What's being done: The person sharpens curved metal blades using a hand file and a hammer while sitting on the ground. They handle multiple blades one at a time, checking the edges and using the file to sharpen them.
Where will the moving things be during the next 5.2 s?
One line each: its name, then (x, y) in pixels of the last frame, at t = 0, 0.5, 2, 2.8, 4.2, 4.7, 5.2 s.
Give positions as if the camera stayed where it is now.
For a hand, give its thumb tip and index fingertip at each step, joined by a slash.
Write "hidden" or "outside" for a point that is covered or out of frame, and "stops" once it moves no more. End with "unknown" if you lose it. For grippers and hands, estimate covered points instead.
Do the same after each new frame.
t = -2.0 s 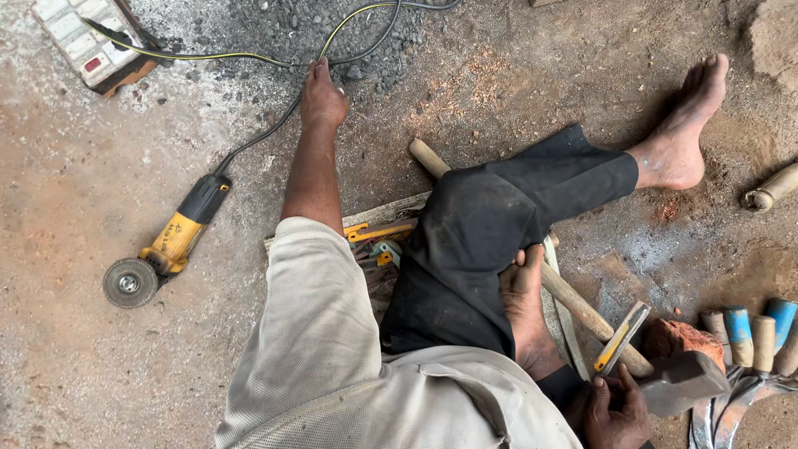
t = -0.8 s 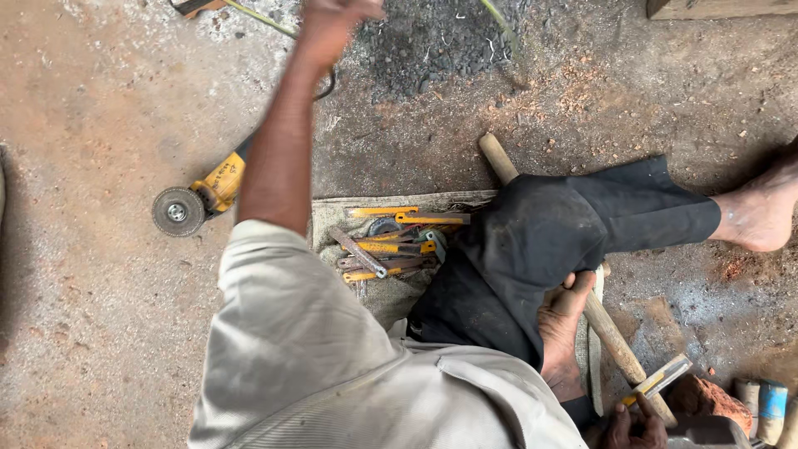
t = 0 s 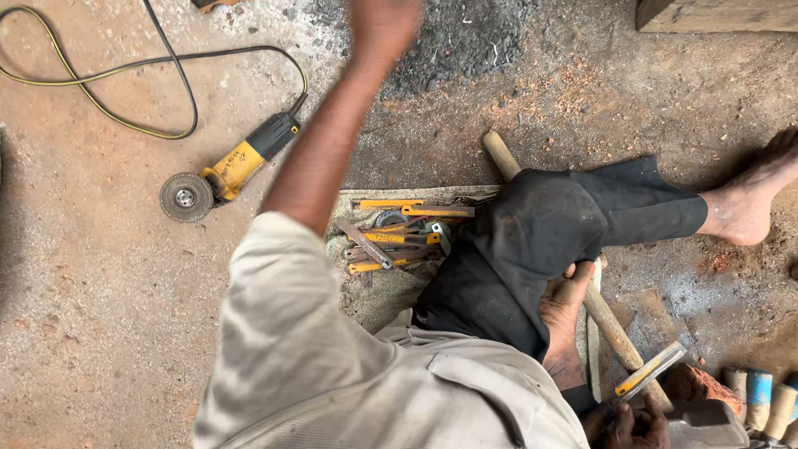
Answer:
slim file with wooden handle: (641, 385) (656, 387) (653, 403) (647, 374) (681, 411) stops
yellow hacksaw blade piece: (646, 370) (667, 368) (693, 380) (660, 353) (645, 369) stops
yellow hacksaw blade piece with slanted tip: (438, 211) (438, 211) hidden (472, 194) outside outside outside
left hand: outside (539, 183)/(532, 149) (700, 389)/(729, 353) (461, 203)/(461, 191) outside outside outside
right hand: (627, 398)/(650, 391) (634, 394)/(656, 389) (635, 405)/(658, 397) (618, 379)/(631, 378) outside outside outside

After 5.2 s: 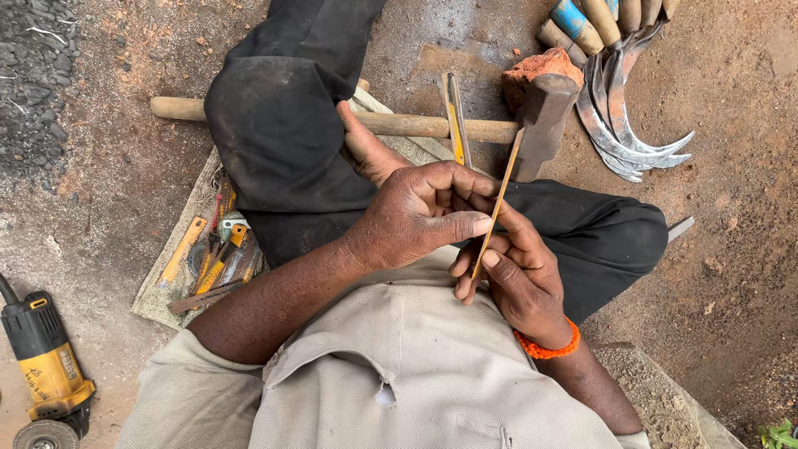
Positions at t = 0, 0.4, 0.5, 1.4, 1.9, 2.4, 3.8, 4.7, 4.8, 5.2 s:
yellow hacksaw blade piece with slanted tip: (497, 207) (769, 196) (748, 215) hidden hidden hidden hidden hidden hidden (662, 227)
long flat file with dark handle: (680, 228) (680, 228) (680, 228) (618, 256) (565, 279) (121, 249) (224, 215) stops
yellow hacksaw blade piece with grey tip: hidden hidden hidden hidden hidden hidden hidden hidden (213, 290) (336, 258)
yellow hacksaw blade piece with black tip: hidden hidden hidden hidden hidden hidden hidden hidden (220, 294) (342, 259)
left hand: (480, 221)/(492, 194) (460, 323)/(497, 293) (450, 387)/(494, 394) (663, 349)/(705, 308) (467, 203)/(460, 110) (138, 297)/(126, 286) (196, 276)/(195, 265) (213, 247)/(197, 227) (199, 224)/(187, 199) (685, 204)/(788, 121)
right hand: (494, 252)/(489, 193) (718, 224)/(776, 205) (716, 242)/(768, 223) (561, 220)/(581, 209) (566, 212)/(552, 172) (495, 196)/(504, 162) (474, 212)/(481, 180) (490, 204)/(508, 160) (502, 201)/(521, 156) (533, 214)/(556, 154)

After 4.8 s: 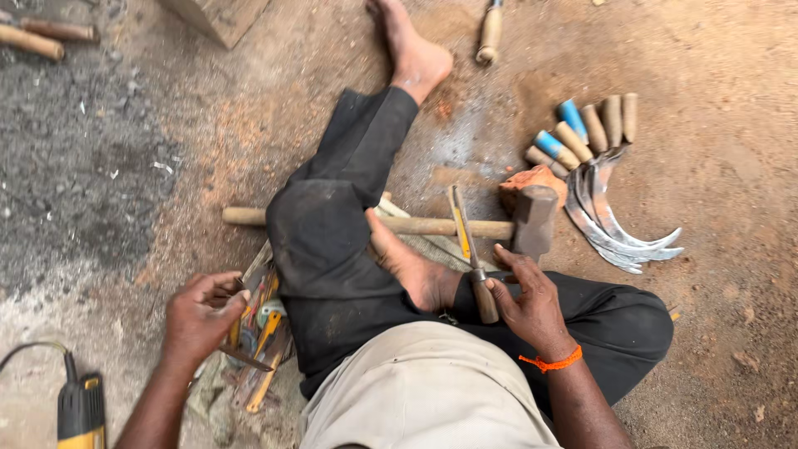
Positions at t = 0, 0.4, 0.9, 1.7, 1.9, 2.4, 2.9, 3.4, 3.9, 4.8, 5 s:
yellow hacksaw blade piece with grey tip: (244, 357) (347, 328) (503, 283) (497, 284) (495, 284) (502, 288) (504, 288) (498, 278) (491, 277) (489, 284) (490, 286)
yellow hacksaw blade piece with black tip: (249, 360) (354, 328) (509, 280) (511, 281) (508, 280) (508, 284) (521, 282) (513, 289) (513, 288) (507, 286) (507, 285)
left hand: (244, 298)/(238, 278) (502, 238)/(532, 200) (508, 241)/(521, 232) (505, 238)/(526, 234) (504, 239)/(526, 231) (513, 252)/(524, 239) (514, 254)/(520, 240) (503, 243)/(510, 230) (498, 243)/(503, 229) (501, 249)/(497, 236) (504, 253)/(499, 238)
right hand: (487, 282)/(498, 245) (501, 285)/(513, 239) (495, 320)/(505, 279) (503, 314)/(507, 287) (503, 314)/(503, 288) (496, 319)/(496, 287) (506, 313)/(491, 287) (509, 314)/(499, 287) (510, 315)/(502, 281) (504, 313)/(498, 282) (494, 313)/(496, 285)

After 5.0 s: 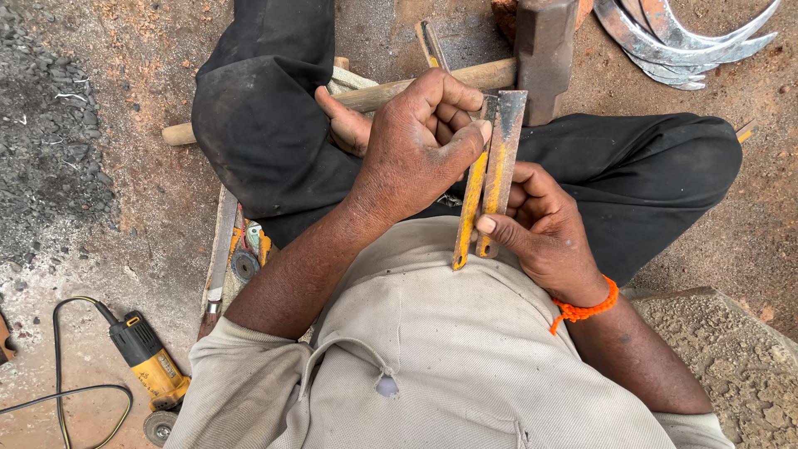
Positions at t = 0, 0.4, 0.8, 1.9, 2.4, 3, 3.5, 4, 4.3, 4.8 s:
slim file with wooden handle: (435, 46) (435, 46) (435, 46) (435, 46) (435, 46) (563, 157) (524, 182) (504, 195) (499, 197) (481, 199)
yellow hacksaw blade piece: (428, 50) (428, 50) (428, 50) (428, 50) (428, 50) (564, 123) (504, 144) (459, 160) (461, 163) (441, 189)
yellow hacksaw blade piece with grey tip: (474, 185) (492, 192) (485, 207) (486, 163) (387, 129) (404, 139) (408, 118) stops
yellow hacksaw blade piece with black tip: (500, 173) (510, 174) (504, 179) (741, 180) hidden hidden hidden hidden hidden hidden
left hand: (484, 132)/(474, 108) (497, 178)/(504, 123) (505, 196)/(509, 119) (478, 180)/(480, 156) (383, 133)/(376, 110) (405, 131)/(381, 99) (432, 134)/(407, 95) (446, 99)/(457, 121) (454, 115)/(460, 126) (490, 235)/(488, 210)
right hand: (487, 219)/(486, 175) (493, 213)/(487, 183) (492, 227)/(465, 185) (716, 198)/(759, 185) (658, 154)/(718, 70) (547, 216)/(563, 162) (537, 220)/(558, 173) (521, 227)/(536, 175) (505, 246)/(516, 202) (482, 235)/(496, 201)

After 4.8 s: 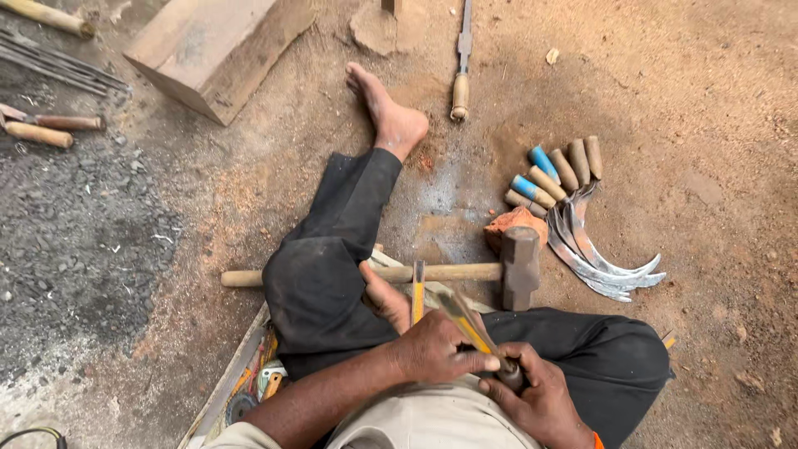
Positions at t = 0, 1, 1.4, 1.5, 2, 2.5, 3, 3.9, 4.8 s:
slim file with wooden handle: (489, 340) (492, 366) (506, 322) (521, 334) (527, 344) (509, 332) (566, 359) (493, 311) (485, 297)
yellow hacksaw blade piece: (465, 324) (462, 345) (496, 285) (512, 304) (522, 310) (476, 319) (223, 376) (272, 383) (272, 383)
yellow hacksaw blade piece with grey tip: (418, 293) (418, 293) (418, 293) (418, 293) (418, 293) (418, 293) (418, 293) (437, 303) (470, 258)
left hand: (493, 370)/(491, 354) (492, 384)/(490, 367) (490, 342)/(470, 349) (463, 311)/(448, 330) (457, 306)/(446, 320) (459, 297)/(458, 312) (209, 351)/(195, 369) (438, 311)/(427, 306) (472, 272)/(457, 271)
right hand: (481, 383)/(494, 355) (509, 398)/(513, 363) (520, 380)/(524, 343) (537, 381)/(533, 352) (541, 382)/(535, 356) (520, 382)/(529, 341) (585, 329)/(579, 345) (490, 341)/(492, 319) (482, 346)/(482, 321)

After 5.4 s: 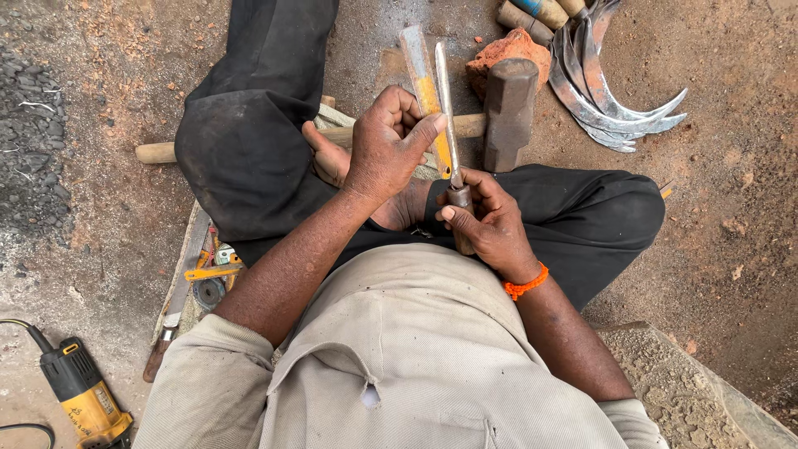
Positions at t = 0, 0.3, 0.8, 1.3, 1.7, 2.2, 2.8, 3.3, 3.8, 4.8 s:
slim file with wooden handle: (453, 152) (448, 167) (455, 178) (460, 187) (675, 207) (552, 190) (597, 231) (565, 198) (470, 158) (494, 170)
yellow hacksaw blade piece with grey tip: (428, 102) (420, 127) (432, 144) (443, 159) (606, 170) (526, 165) (599, 174) (568, 164) (448, 160) (380, 139)
left hand: (442, 120)/(422, 121) (434, 135)/(428, 129) (355, 346)/(386, 281) outside/(405, 442) (388, 124)/(381, 119) (376, 123)/(370, 113) (380, 110)/(373, 100) (414, 60)/(407, 55) (613, 22)/(623, 15) (606, 42)/(605, 42)
right hand: (445, 211)/(450, 173) (448, 224)/(456, 182) (467, 194)/(483, 149) (479, 226)/(482, 177) (627, 205)/(681, 199) (566, 225)/(628, 228) (571, 312)/(649, 315) (526, 220)/(607, 208) (504, 155)/(505, 144) (517, 158)/(496, 146)

